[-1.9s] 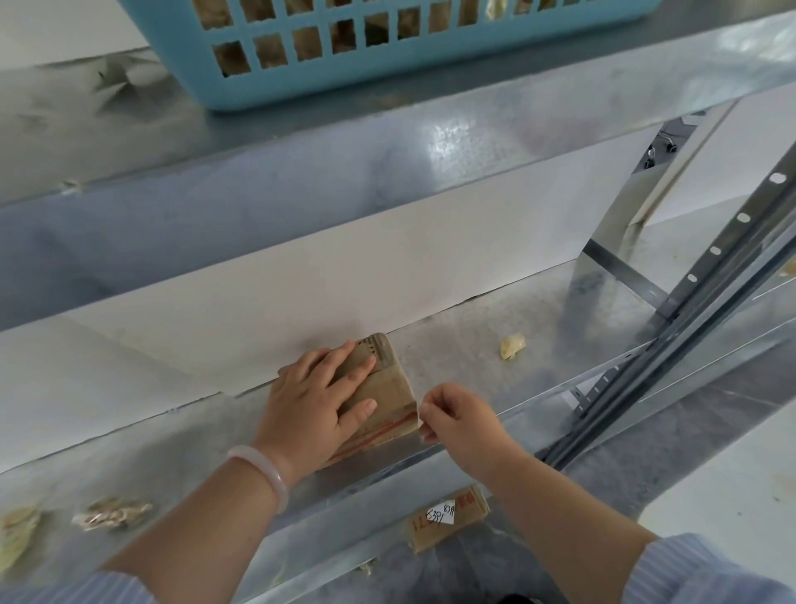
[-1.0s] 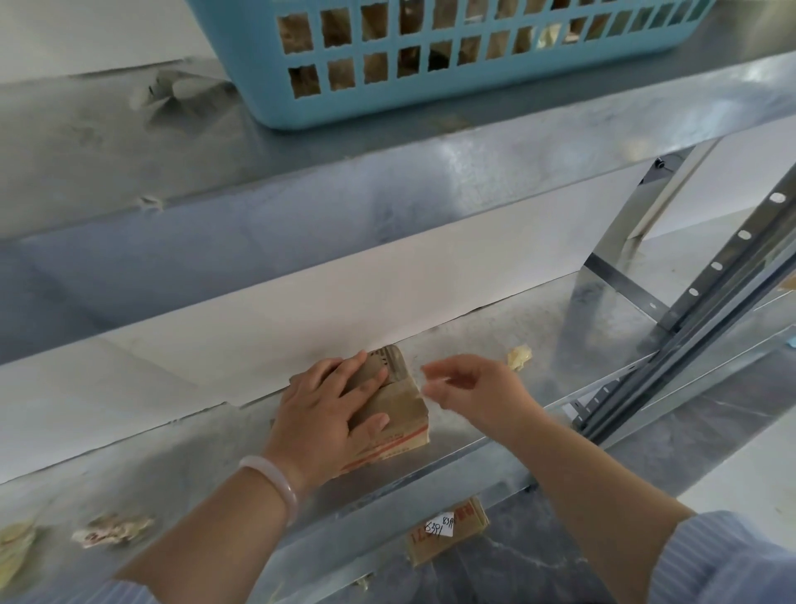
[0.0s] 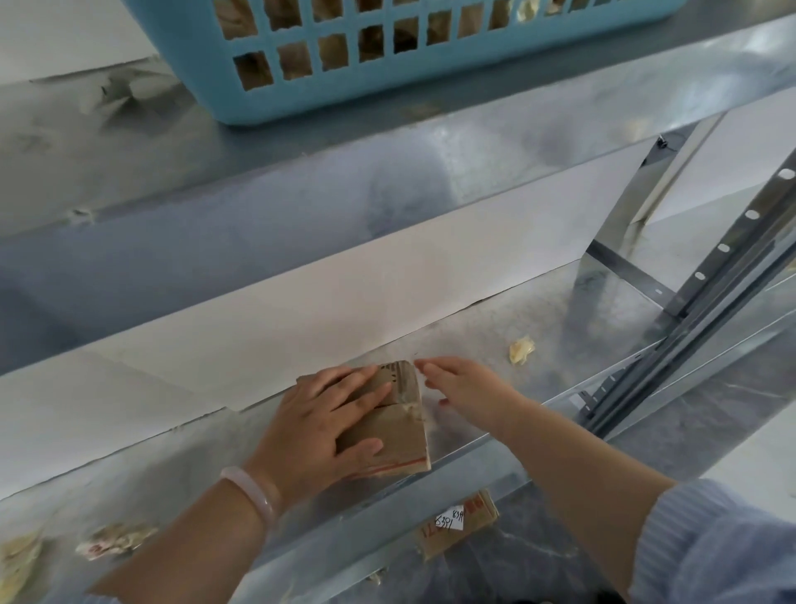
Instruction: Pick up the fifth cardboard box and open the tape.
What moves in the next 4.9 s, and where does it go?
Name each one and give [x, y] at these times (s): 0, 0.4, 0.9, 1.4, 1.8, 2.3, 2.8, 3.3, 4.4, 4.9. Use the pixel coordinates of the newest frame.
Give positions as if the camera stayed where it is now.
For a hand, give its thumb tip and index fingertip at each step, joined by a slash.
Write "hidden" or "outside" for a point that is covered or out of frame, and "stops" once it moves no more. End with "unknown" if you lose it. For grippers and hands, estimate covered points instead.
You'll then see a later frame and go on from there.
small brown cardboard box with red print: [377, 420] [377, 424] [377, 428] [374, 432] [374, 437] [373, 437] [379, 443] [385, 442] [381, 438] [385, 420]
strip of clear yellowish packing tape: [414, 403] [415, 407] [419, 411] [416, 417] [416, 423] [415, 426] [421, 431] [421, 434] [419, 424] [425, 393]
left hand: [382, 434]/[388, 381] [383, 440]/[383, 381] [380, 443]/[388, 388] [374, 454]/[379, 381] [373, 456]/[380, 380] [376, 460]/[374, 387] [372, 446]/[379, 387] [371, 447]/[379, 390] [372, 446]/[380, 384] [384, 426]/[379, 372]
right hand: [423, 366]/[410, 359] [413, 366]/[413, 373] [419, 365]/[422, 375] [417, 382]/[427, 389] [420, 391]/[427, 397] [422, 391]/[416, 388] [431, 393]/[427, 399] [435, 387]/[426, 389] [421, 376]/[426, 386] [439, 356]/[436, 360]

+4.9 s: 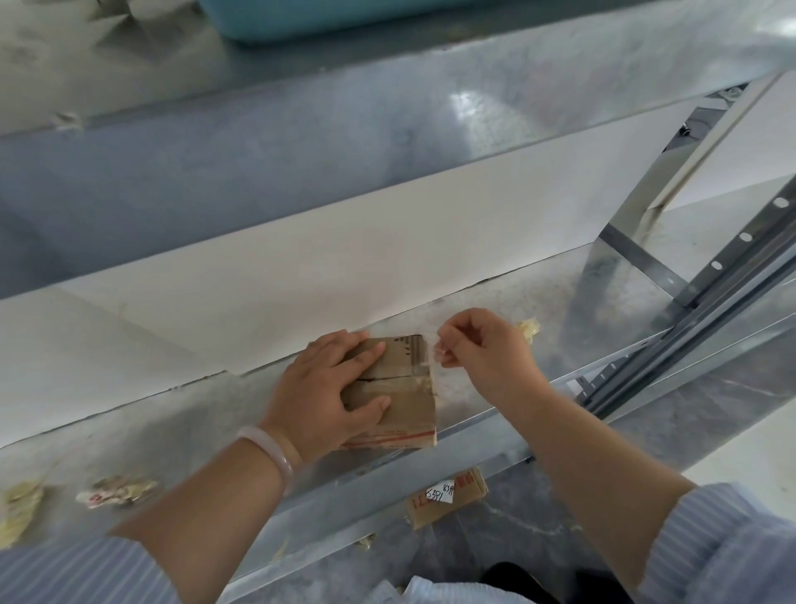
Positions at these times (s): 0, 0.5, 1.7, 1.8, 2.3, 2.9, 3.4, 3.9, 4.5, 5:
small brown cardboard box with red print: [386, 391] [385, 392] [379, 388] [380, 388] [382, 389] [390, 396] [396, 395] [402, 390] [381, 389] [374, 392]
strip of clear yellowish packing tape: [428, 366] [426, 372] [381, 368] [380, 368] [393, 359] [417, 352] [422, 351] [423, 344] [353, 367] [336, 374]
left hand: [384, 397]/[382, 343] [386, 395]/[379, 342] [391, 388]/[386, 336] [392, 388]/[386, 338] [404, 383]/[398, 356] [417, 376]/[411, 364] [438, 355]/[433, 344] [421, 338]/[424, 338] [350, 355]/[351, 347] [369, 379]/[348, 355]
right hand: [444, 331]/[440, 334] [432, 357]/[433, 363] [403, 362]/[411, 371] [387, 357]/[394, 364] [394, 346]/[399, 356] [425, 342]/[429, 347] [420, 377]/[435, 358] [437, 379]/[443, 369] [427, 379]/[395, 350] [401, 399]/[393, 366]

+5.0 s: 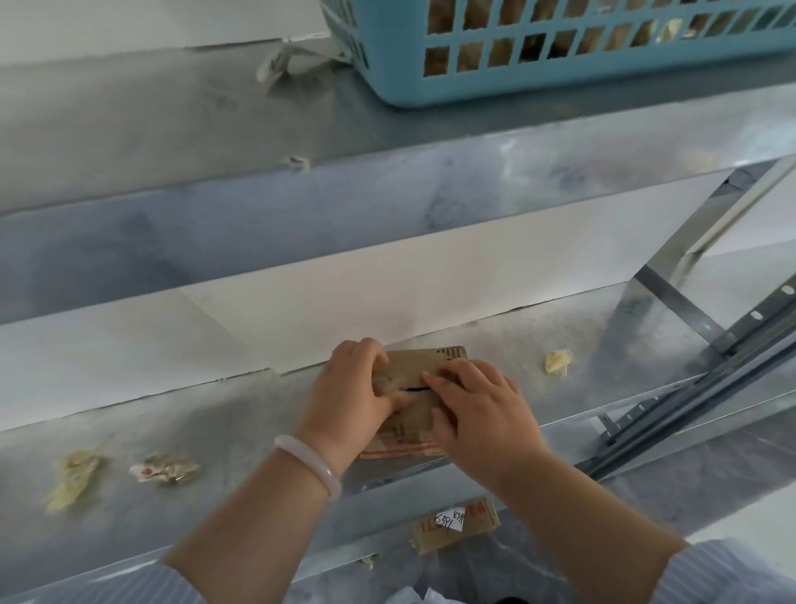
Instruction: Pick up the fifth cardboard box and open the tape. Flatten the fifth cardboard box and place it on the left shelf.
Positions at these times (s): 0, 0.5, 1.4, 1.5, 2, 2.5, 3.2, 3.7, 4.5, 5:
small brown cardboard box with red print: [412, 402] [404, 403] [396, 404] [395, 404] [396, 402] [397, 402] [392, 404] [393, 383] [405, 369] [423, 405]
strip of clear yellowish packing tape: [384, 380] [358, 374] [354, 385] [341, 389] [342, 402] [340, 408] [278, 433] [232, 452] stops
left hand: [409, 389]/[391, 365] [343, 370]/[339, 376] [353, 376]/[345, 380] [332, 379]/[328, 385] [337, 395]/[351, 385] [347, 411]/[343, 408] [271, 385]/[276, 372] [381, 396]/[348, 341] [350, 368]/[323, 305] [350, 443]/[379, 376]
right hand: [437, 412]/[431, 380] [432, 409]/[423, 382] [406, 414]/[395, 375] [406, 414]/[396, 376] [405, 414]/[394, 376] [406, 412]/[395, 374] [407, 430]/[399, 383] [413, 419]/[411, 431] [450, 353]/[448, 322] [486, 333]/[463, 360]

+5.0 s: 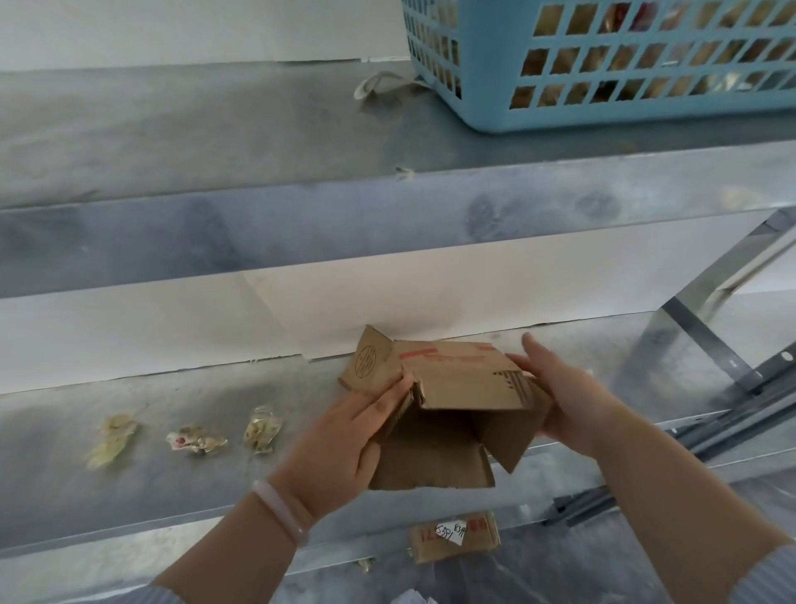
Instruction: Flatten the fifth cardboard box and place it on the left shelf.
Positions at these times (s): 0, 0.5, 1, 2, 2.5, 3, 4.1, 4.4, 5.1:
small brown cardboard box with red print: [448, 406] [431, 401] [424, 397] [427, 389] [426, 380] [420, 411] [415, 410] [417, 412] [371, 468]
left hand: [376, 434]/[411, 373] [396, 410]/[338, 352] [425, 455]/[340, 340] [422, 449]/[337, 335] [407, 386]/[316, 323] [398, 422]/[385, 379] [423, 426]/[404, 374] [385, 436]/[355, 396] [331, 530]/[298, 473]
right hand: [515, 344]/[488, 369] [490, 402]/[492, 359] [490, 372]/[482, 345] [462, 379]/[481, 352] [527, 316]/[490, 338] [467, 399]/[480, 358] [436, 417]/[438, 363] [466, 415]/[474, 368] [431, 477]/[440, 411]

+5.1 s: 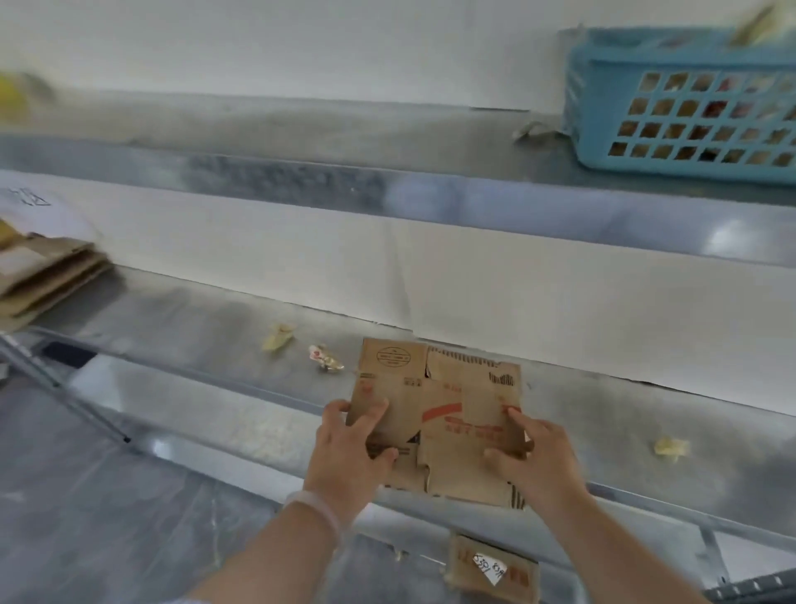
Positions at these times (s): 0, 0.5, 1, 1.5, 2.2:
small brown cardboard box with red print: [435, 421] [164, 370] [24, 317] outside outside
left hand: [392, 447]/[383, 397] [111, 406]/[102, 363] outside outside outside
right hand: [481, 451]/[508, 406] [203, 382]/[240, 333] [63, 324]/[102, 286] [27, 272]/[54, 247] [12, 270]/[57, 257]

